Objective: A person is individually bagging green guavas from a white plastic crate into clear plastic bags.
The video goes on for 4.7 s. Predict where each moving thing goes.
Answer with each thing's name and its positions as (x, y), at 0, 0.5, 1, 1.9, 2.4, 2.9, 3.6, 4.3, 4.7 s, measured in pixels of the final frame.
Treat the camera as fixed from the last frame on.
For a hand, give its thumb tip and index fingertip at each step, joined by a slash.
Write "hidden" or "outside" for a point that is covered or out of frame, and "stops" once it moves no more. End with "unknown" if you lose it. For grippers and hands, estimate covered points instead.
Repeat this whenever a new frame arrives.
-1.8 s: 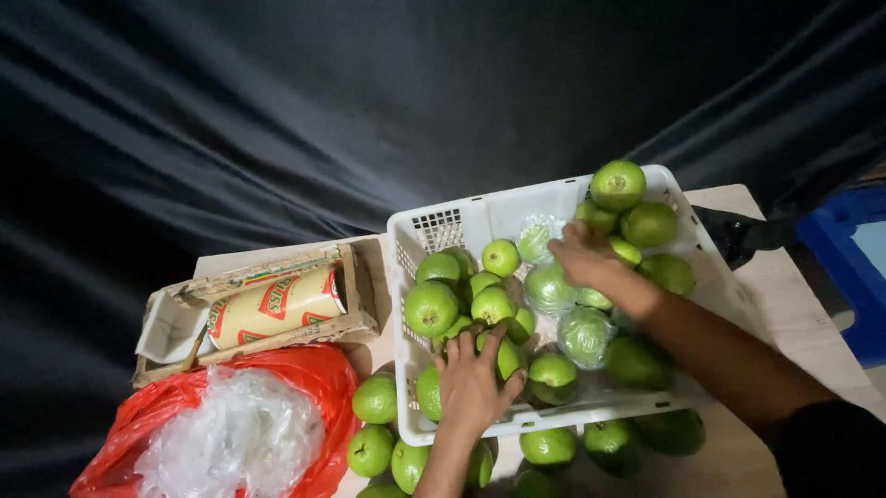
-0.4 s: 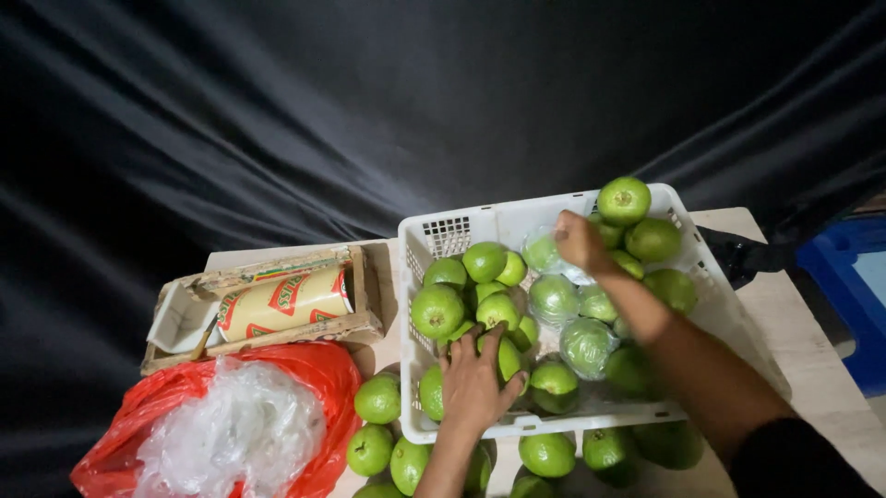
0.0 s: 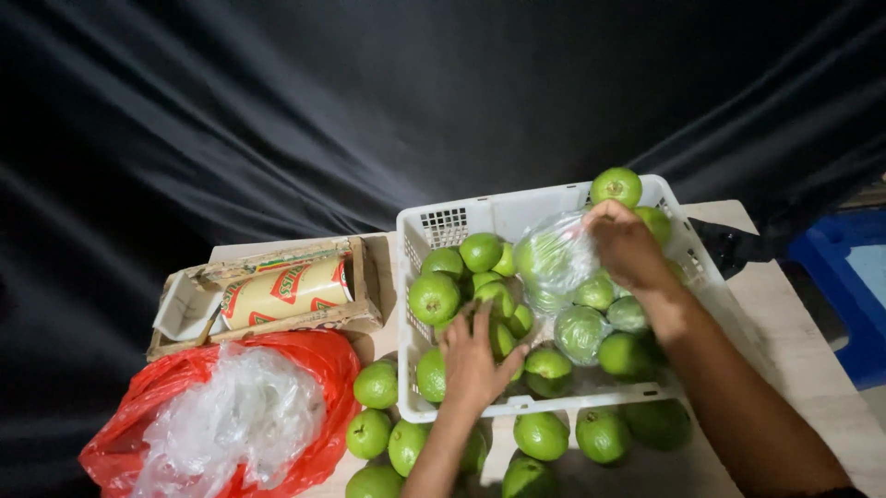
green guava: (545, 257) (543, 317) (537, 339) (530, 346) (521, 341) (530, 355) (547, 348) (526, 350) (553, 343)
clear plastic bag: (556, 253) (537, 300) (520, 310) (525, 321) (515, 320) (531, 341) (547, 327) (528, 327) (556, 312)
left hand: (527, 345)/(487, 299) (544, 309)/(506, 281) (518, 325)/(509, 300) (503, 329)/(501, 318) (490, 312)/(487, 311) (521, 338)/(514, 324) (494, 322)/(494, 324) (409, 286)/(432, 285) (536, 330)/(520, 290)
right hand: (598, 227)/(580, 235) (557, 272)/(538, 258) (539, 309)/(532, 306) (538, 305)/(535, 303) (551, 298)/(548, 297) (539, 308)/(536, 302) (603, 272)/(601, 269) (621, 260)/(614, 268) (584, 258)/(571, 258)

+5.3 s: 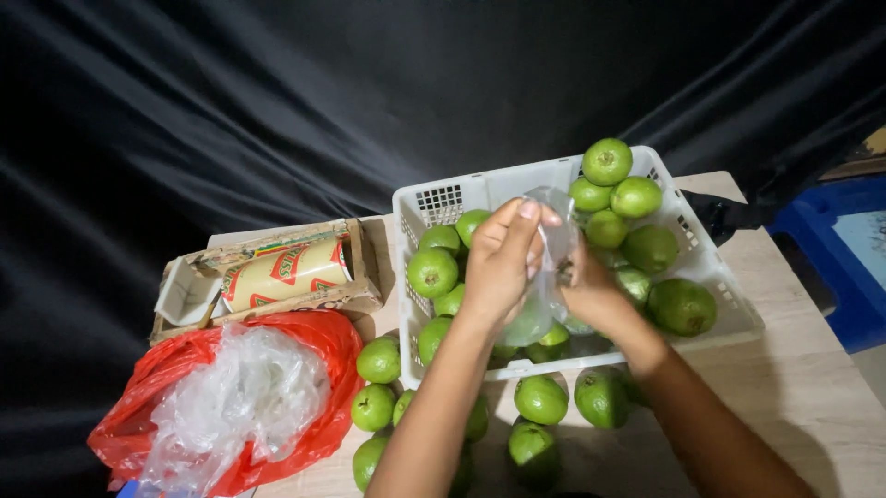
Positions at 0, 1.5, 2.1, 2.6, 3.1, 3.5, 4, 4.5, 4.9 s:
green guava: (527, 317) (498, 285) (434, 202) (433, 206) (433, 208) (426, 211) stops
clear plastic bag: (543, 270) (581, 233) (612, 287) (598, 291) (598, 294) (569, 304) (229, 363) (269, 363) hidden
left hand: (530, 204)/(555, 218) (522, 292)/(478, 250) (451, 214)/(419, 181) (446, 206)/(417, 193) (433, 210)/(416, 196) (593, 378)/(574, 284) (192, 385)/(172, 382) (316, 356)/(280, 328) (322, 357)/(313, 348)
right hand: (541, 281)/(557, 215) (621, 226)/(609, 203) (599, 324)/(587, 316) (589, 327)/(580, 322) (591, 328)/(581, 318) (598, 301)/(594, 306) (574, 324)/(562, 322) (568, 325)/(558, 327) (562, 327)/(551, 328)

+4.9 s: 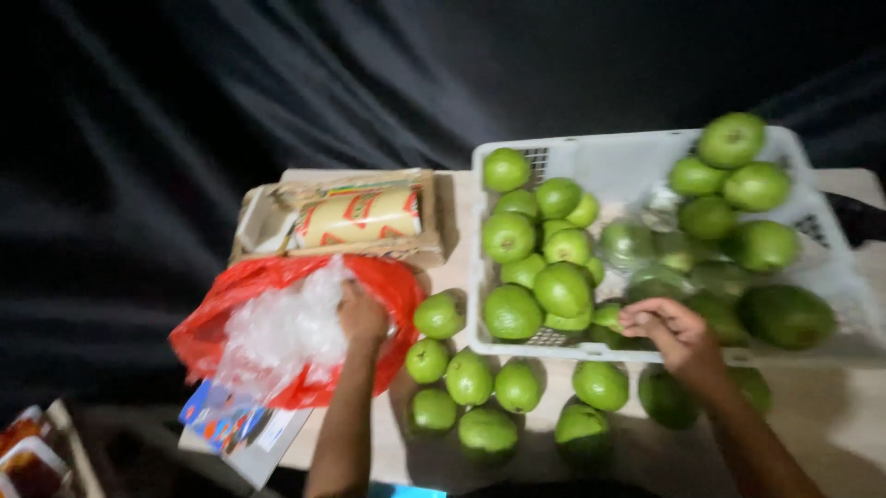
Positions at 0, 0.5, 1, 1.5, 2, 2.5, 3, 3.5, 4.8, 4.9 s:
green guava: (656, 288) (656, 288) (656, 288) (655, 284) (655, 253) (682, 271) (671, 284) (661, 298) (681, 265) (690, 276)
clear plastic bag: (656, 286) (656, 286) (656, 286) (662, 278) (666, 250) (688, 272) (692, 266) (668, 269) (701, 242) (713, 253)
left hand: (375, 304)/(367, 294) (407, 284)/(387, 259) (583, 319)/(583, 290) (566, 310)/(567, 291) (592, 304)/(593, 270) (647, 261)/(652, 250) (667, 219)/(670, 208) (651, 263)/(646, 257) (613, 196)/(622, 207) (648, 204)/(649, 230)
right hand: (640, 316)/(627, 314) (669, 286)/(661, 273) (698, 292)/(691, 299) (664, 252)/(664, 265) (690, 217)/(699, 225) (718, 225)/(724, 227) (675, 262)/(686, 233) (671, 256)/(670, 251) (783, 199)/(789, 213) (775, 203)/(781, 215)

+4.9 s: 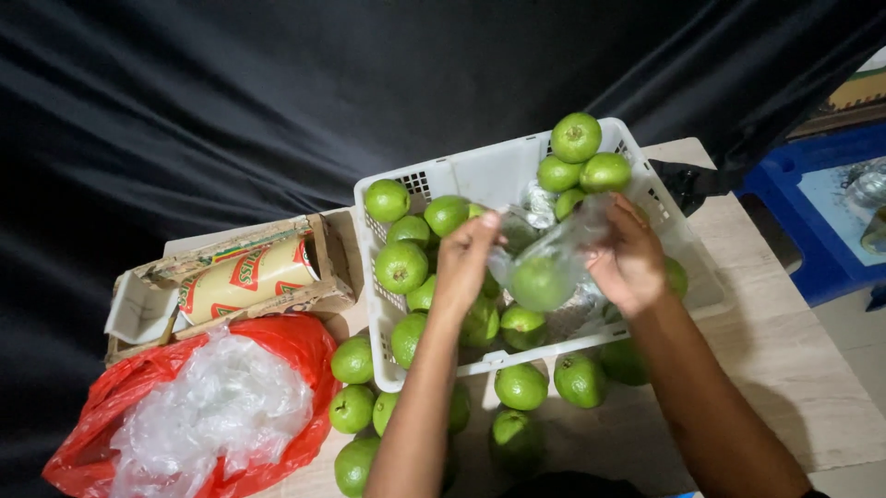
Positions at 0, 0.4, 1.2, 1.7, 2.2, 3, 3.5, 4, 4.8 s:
green guava: (540, 279) (550, 288) (546, 282) (544, 279) (582, 261) (574, 251) (563, 261) (543, 264) (512, 287)
clear plastic bag: (547, 257) (567, 258) (578, 245) (558, 258) (509, 257) (344, 342) (250, 375) (255, 366) hidden
left hand: (496, 218)/(508, 239) (548, 221)/(564, 231) (559, 226)/(578, 240) (539, 229)/(545, 235) (475, 220)/(483, 220) (305, 350)/(300, 331) (259, 371)/(256, 358) (264, 364)/(239, 354) (512, 231)/(504, 205)
right hand: (598, 196)/(602, 207) (614, 221)/(599, 210) (550, 270)/(557, 284) (550, 307)/(533, 255) (570, 319)/(625, 221) (613, 242)/(560, 244) (596, 247)/(559, 242) (548, 273)/(567, 254) (506, 293)/(525, 263)

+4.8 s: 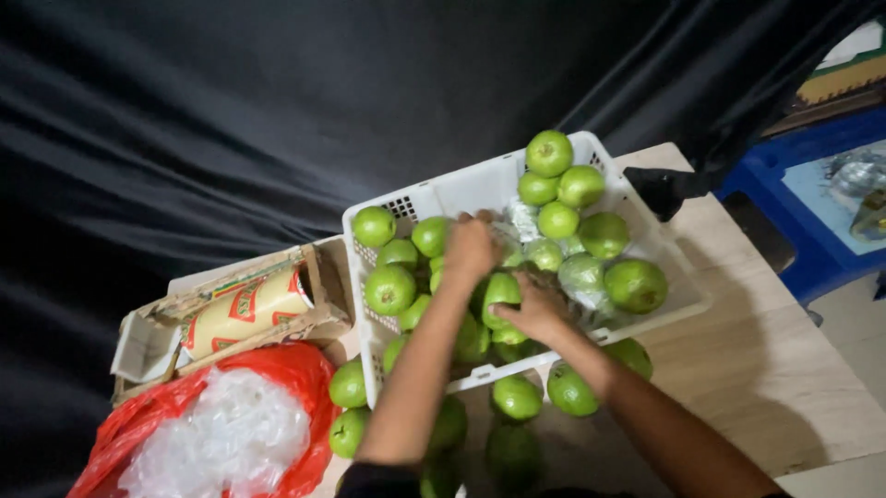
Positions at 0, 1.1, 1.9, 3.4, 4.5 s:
green guava: (503, 299) (496, 297) (492, 262) hidden hidden
green guava: (498, 246) (456, 204) (420, 281) (485, 290) (515, 289)
clear plastic bag: (503, 245) (477, 207) (406, 269) (477, 273) (500, 277)
left hand: (498, 244)/(489, 220) (486, 220)/(435, 192) (378, 280)/(398, 268) (462, 270)/(460, 265) (487, 293)/(468, 257)
right hand: (496, 305)/(514, 274) (486, 326)/(499, 274) (492, 281)/(489, 243) (484, 258)/(485, 247) (508, 235)/(509, 226)

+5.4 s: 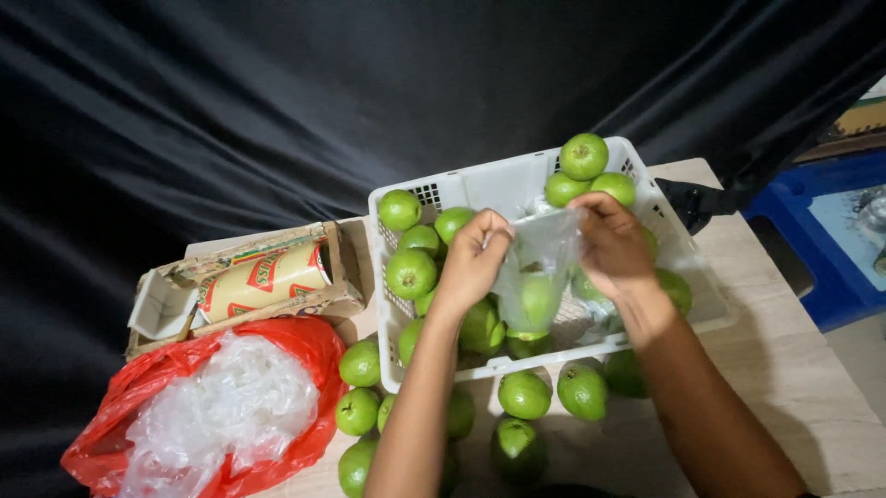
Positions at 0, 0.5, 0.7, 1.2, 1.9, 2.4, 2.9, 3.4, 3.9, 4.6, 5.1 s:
green guava: (530, 299) (522, 302) (522, 307) (536, 289) (557, 261) (584, 233) (553, 262) (545, 274) (543, 282) (516, 292) (514, 295)
clear plastic bag: (536, 268) (529, 279) (533, 271) (575, 243) (537, 245) (532, 264) (403, 293) (248, 362) hidden hidden hidden
left hand: (508, 233)/(511, 240) (525, 210)/(531, 213) (525, 219)/(535, 216) (572, 232)/(579, 229) (505, 222)/(512, 218) (552, 278)/(535, 214) (379, 298)/(382, 286) (265, 372)/(267, 354) (323, 368)/(297, 352) (271, 358)/(265, 347) (366, 317)/(373, 302)
right hand: (576, 216)/(574, 205) (552, 245)/(524, 243) (545, 285)/(534, 282) (550, 302)/(555, 292) (545, 291)/(563, 243) (638, 202)/(570, 219) (560, 262)/(551, 249) (537, 282)/(551, 254) (541, 297)/(555, 262) (504, 311)/(523, 270) (506, 307)/(526, 272)

